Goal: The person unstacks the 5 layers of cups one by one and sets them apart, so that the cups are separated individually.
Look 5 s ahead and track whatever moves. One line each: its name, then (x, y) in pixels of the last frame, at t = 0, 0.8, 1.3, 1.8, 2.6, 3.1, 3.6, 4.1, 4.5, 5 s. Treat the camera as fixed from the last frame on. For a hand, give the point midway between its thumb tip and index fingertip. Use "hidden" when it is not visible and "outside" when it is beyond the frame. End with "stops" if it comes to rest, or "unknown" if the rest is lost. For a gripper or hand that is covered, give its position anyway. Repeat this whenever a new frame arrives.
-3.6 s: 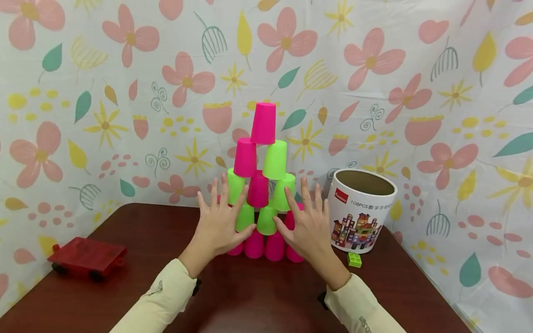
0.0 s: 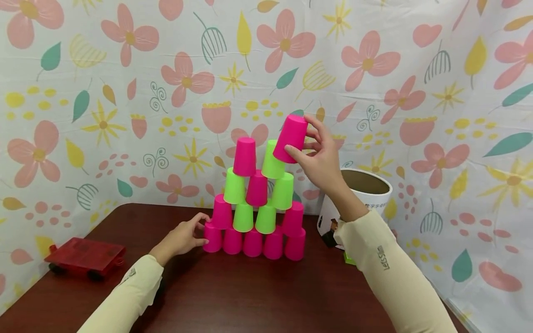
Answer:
pink plastic cup: (291, 139) (321, 187) (342, 216) (358, 241) (378, 259) (388, 267) (394, 267) (401, 270) stops
right hand: (304, 131) (336, 180) (356, 212) (370, 237) (390, 255) (398, 261) (405, 262) (412, 268) stops

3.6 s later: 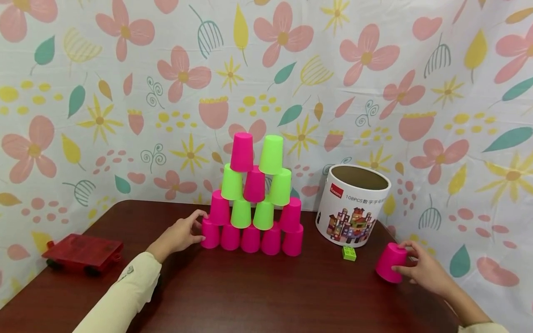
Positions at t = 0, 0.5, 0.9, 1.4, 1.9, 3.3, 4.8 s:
pink plastic cup: (391, 263) (399, 266) (397, 265) (397, 267) (407, 263) stops
right hand: (402, 258) (410, 264) (412, 266) (414, 265) (410, 244) (335, 217) (289, 152)

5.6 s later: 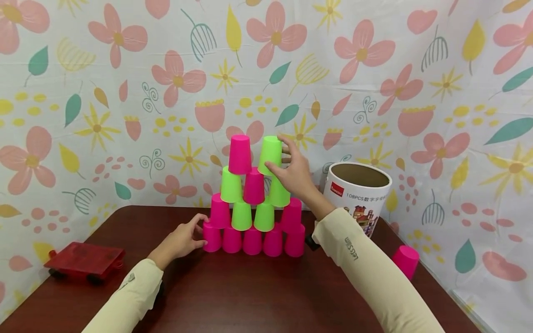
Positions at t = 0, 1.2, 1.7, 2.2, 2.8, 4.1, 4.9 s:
green plastic cup: (270, 155) (311, 182) (336, 206) (360, 231) (368, 251) (370, 264) (368, 265)
right hand: (281, 149) (326, 177) (351, 204) (375, 228) (381, 246) (385, 256) (368, 248)

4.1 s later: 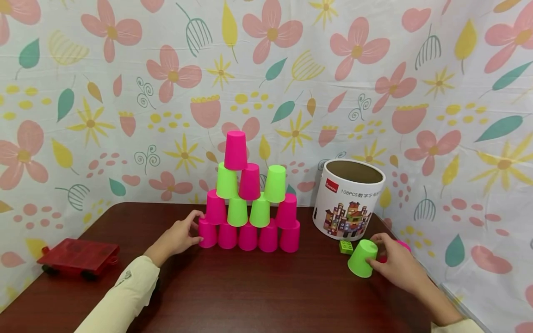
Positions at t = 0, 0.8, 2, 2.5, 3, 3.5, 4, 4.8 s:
right hand: (378, 251) (362, 243) (377, 243) (379, 241) (375, 240) (354, 229) (332, 219) (303, 201)

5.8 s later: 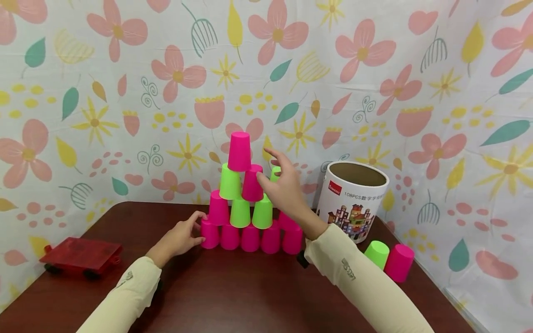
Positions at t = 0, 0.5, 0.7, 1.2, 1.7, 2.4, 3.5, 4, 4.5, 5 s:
pink plastic cup: (240, 152) (240, 152) (240, 150) (241, 152) (259, 160) (289, 196) (332, 236) (336, 245) (338, 250) (338, 256)
right hand: (270, 159) (251, 145) (248, 143) (248, 146) (268, 155) (302, 193) (344, 232) (348, 241) (348, 246) (349, 251)

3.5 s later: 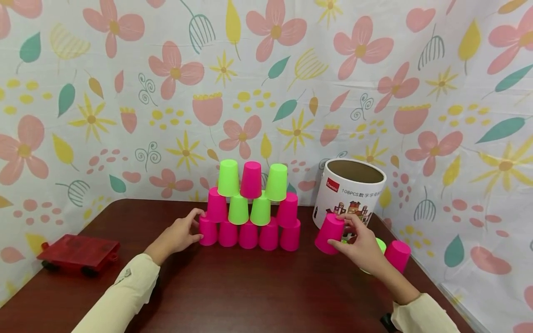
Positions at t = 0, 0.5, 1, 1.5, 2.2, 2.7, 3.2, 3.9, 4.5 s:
pink plastic cup: (330, 233) (335, 242) (336, 246) (337, 252) (340, 252) (345, 254) stops
right hand: (341, 229) (345, 238) (346, 243) (346, 248) (348, 242) (330, 240) (326, 241) (334, 242) (335, 244)

